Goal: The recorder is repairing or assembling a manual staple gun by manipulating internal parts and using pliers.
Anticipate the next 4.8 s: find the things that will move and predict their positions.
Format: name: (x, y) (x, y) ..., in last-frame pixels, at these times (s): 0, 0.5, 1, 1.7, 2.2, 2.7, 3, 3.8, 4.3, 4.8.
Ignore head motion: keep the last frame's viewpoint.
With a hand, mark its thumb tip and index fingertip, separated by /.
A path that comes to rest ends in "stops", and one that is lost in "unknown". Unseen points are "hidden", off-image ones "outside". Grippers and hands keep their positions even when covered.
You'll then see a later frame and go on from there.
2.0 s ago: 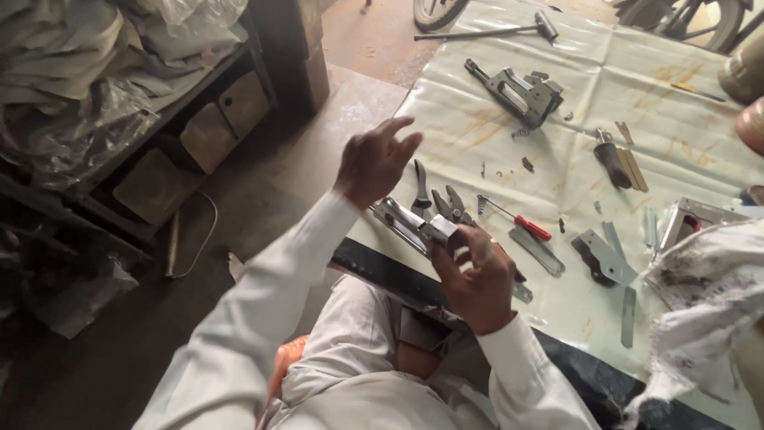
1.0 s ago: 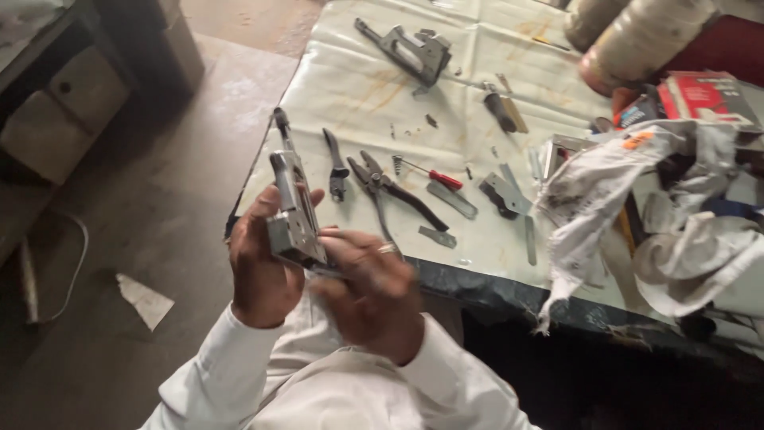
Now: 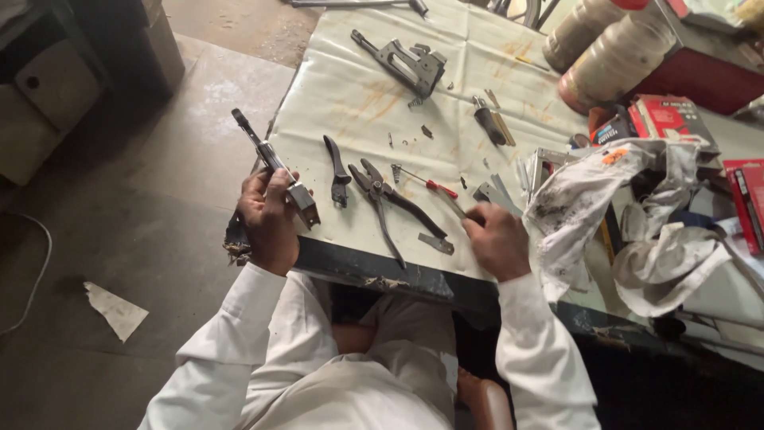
chrome staple gun body: (281, 177) (304, 202) (333, 218) stops
flat metal leaf spring strip: (455, 208) (461, 214) (375, 293) (389, 334) (396, 326) (381, 309) (383, 305) (382, 309) (382, 307) (387, 306)
left hand: (278, 173)/(280, 167) (324, 202)/(308, 207) (371, 285)/(386, 281) (386, 324)/(394, 327) (380, 304)/(392, 308) (368, 292)/(375, 294) (365, 293)/(381, 288) (365, 297)/(379, 294) (361, 296)/(376, 290) (365, 286)/(377, 289)
right hand: (459, 226)/(462, 219) (465, 236)/(464, 232) (400, 306)/(389, 304) (382, 382)/(389, 286) (398, 373)/(385, 283) (385, 338)/(397, 321) (397, 334)/(406, 318) (390, 338)/(399, 324) (417, 316)/(407, 326) (397, 329)/(401, 313)

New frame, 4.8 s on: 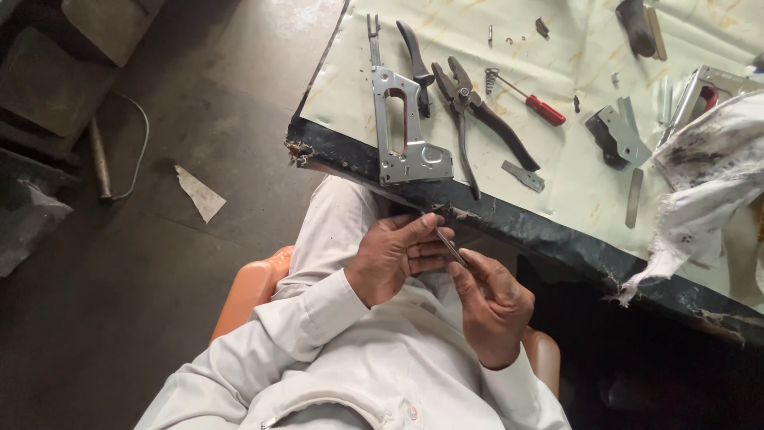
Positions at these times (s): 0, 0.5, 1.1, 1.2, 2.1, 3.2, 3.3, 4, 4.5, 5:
chrome staple gun body: (401, 129) (401, 129) (406, 135) (405, 133) (384, 121) (401, 130) (401, 131) (407, 121) (406, 116) (426, 121)
flat metal leaf spring strip: (448, 244) (452, 241) (498, 223) (498, 221) (456, 203) (399, 166) (400, 163) (406, 150) (403, 141) (417, 142)
left hand: (426, 217)/(438, 223) (428, 210)/(443, 229) (411, 202)/(399, 149) (406, 194)/(398, 146) (405, 182)/(391, 144) (405, 182)/(397, 149) (405, 189)/(400, 153) (407, 189)/(405, 149) (405, 185)/(400, 145) (388, 105)/(393, 96)
right hand: (454, 270)/(462, 253) (465, 268)/(473, 258) (513, 247)/(522, 240) (516, 245)/(525, 238) (486, 241)/(502, 228) (415, 225)/(403, 185) (413, 223)/(405, 184) (412, 203)/(403, 166) (412, 201)/(403, 153) (421, 174)/(412, 147)

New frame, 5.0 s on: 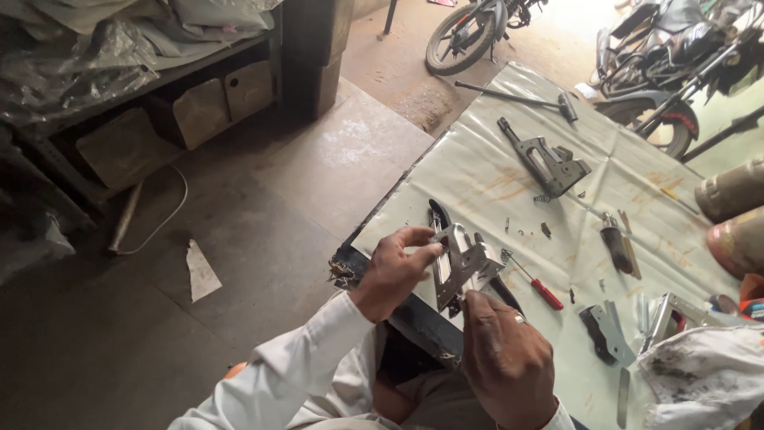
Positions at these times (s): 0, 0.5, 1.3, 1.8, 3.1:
chrome staple gun body: (460, 265) (469, 268) (445, 284) (420, 261) (413, 233)
flat metal leaf spring strip: (470, 287) (488, 308) (457, 324) (441, 291) (436, 295)
left hand: (438, 247)/(438, 239) (438, 227)/(446, 228) (410, 223)/(427, 239) (403, 221)/(429, 236) (392, 195)/(417, 209)
right hand: (467, 313)/(468, 291) (491, 312)/(499, 305) (467, 329)/(473, 317) (434, 315)/(444, 299) (442, 332)/(449, 319)

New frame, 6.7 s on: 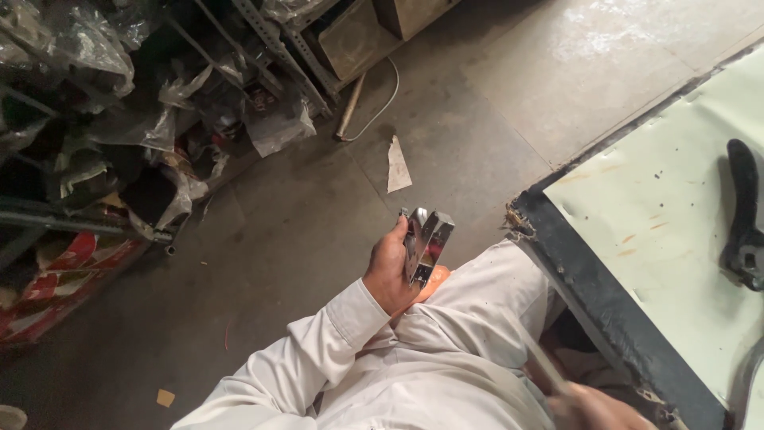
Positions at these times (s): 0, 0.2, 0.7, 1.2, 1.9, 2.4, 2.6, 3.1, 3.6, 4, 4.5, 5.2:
chrome staple gun body: (424, 245) (426, 245) (430, 244) (427, 245) (431, 246) (432, 241) (433, 240) (478, 234) (614, 228) (636, 235) (625, 228) (612, 213)
flat metal leaf spring strip: hidden (460, 316) (443, 296) (437, 300) (436, 280) (438, 269) (438, 268) (495, 268) (674, 291) (697, 305) (679, 297) (635, 263)
left hand: (403, 217)/(425, 221) (405, 216)/(433, 226) (404, 215)/(436, 230) (401, 208)/(427, 226) (409, 206)/(438, 219) (406, 204)/(431, 213) (409, 202)/(436, 214) (450, 183)/(481, 196) (588, 158)/(632, 188) (617, 158)/(670, 201) (605, 159)/(658, 194) (594, 154)/(648, 181)

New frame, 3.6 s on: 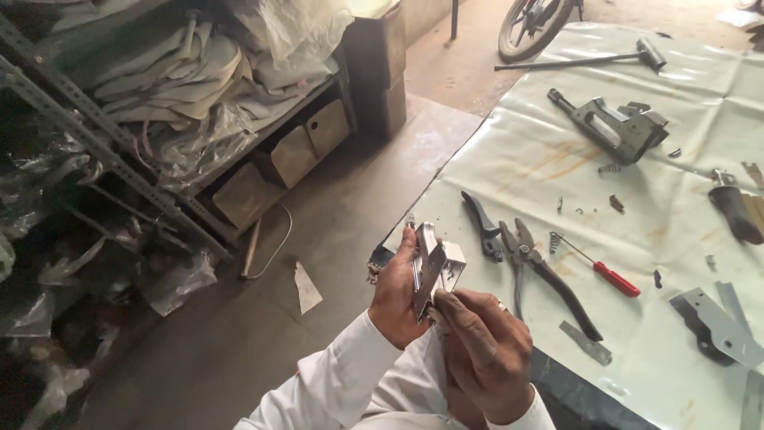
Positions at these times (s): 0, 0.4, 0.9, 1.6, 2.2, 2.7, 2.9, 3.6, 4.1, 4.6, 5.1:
chrome staple gun body: (434, 268) (439, 266) (437, 265) (438, 260) (439, 254) (430, 249) (432, 249) (425, 247) (428, 248) (454, 257) (473, 264)
flat metal leaf spring strip: (443, 284) (447, 285) (446, 287) (445, 282) (447, 273) (445, 294) (449, 302) (520, 282) (514, 310) (542, 303) (503, 300)
left hand: (406, 230)/(433, 240) (414, 225)/(446, 240) (412, 228)/(444, 239) (412, 228)/(451, 234) (418, 223)/(446, 233) (411, 218)/(434, 231) (413, 217)/(435, 232) (410, 210)/(427, 224) (400, 212)/(423, 215) (443, 222)/(433, 228) (503, 293)/(523, 292)
right hand: (442, 316)/(444, 290) (442, 309)/(450, 290) (444, 308)/(451, 286) (443, 307)/(456, 269) (453, 298)/(463, 273) (442, 329)/(453, 310) (452, 343)/(466, 329) (525, 306)/(530, 291) (535, 334)/(540, 317) (558, 334)/(562, 321) (524, 333)/(518, 313)

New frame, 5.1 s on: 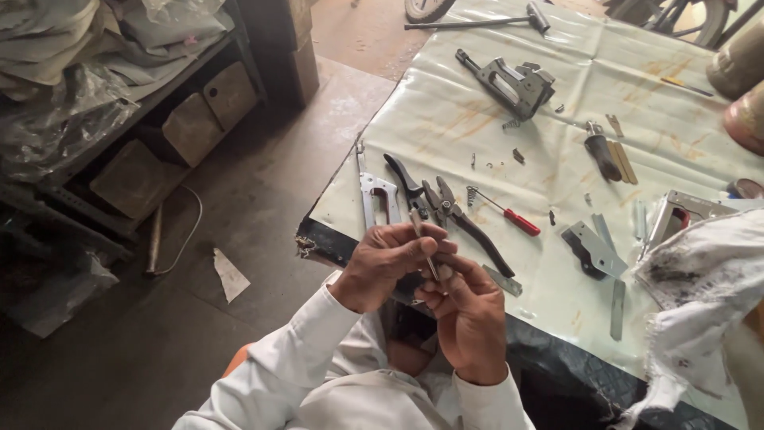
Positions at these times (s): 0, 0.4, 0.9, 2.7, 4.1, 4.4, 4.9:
flat metal leaf spring strip: (425, 246) (438, 256) (568, 267) (457, 246) (416, 226) (420, 228) (428, 240)
dull grey staple gun body: (511, 87) (511, 87) (511, 87) (369, 148) (418, 196) (426, 201) (440, 217)
left hand: (424, 239)/(442, 236) (431, 232)/(450, 243) (478, 107)/(479, 102) (352, 123)/(362, 109) (391, 182)/(404, 166) (388, 190)/(409, 171) (396, 202)/(420, 182)
right hand: (446, 272)/(439, 256) (443, 281)/(453, 267) (582, 285)/(590, 282) (492, 274)/(496, 263) (435, 255)/(430, 235) (433, 256)/(433, 227) (425, 264)/(437, 209)

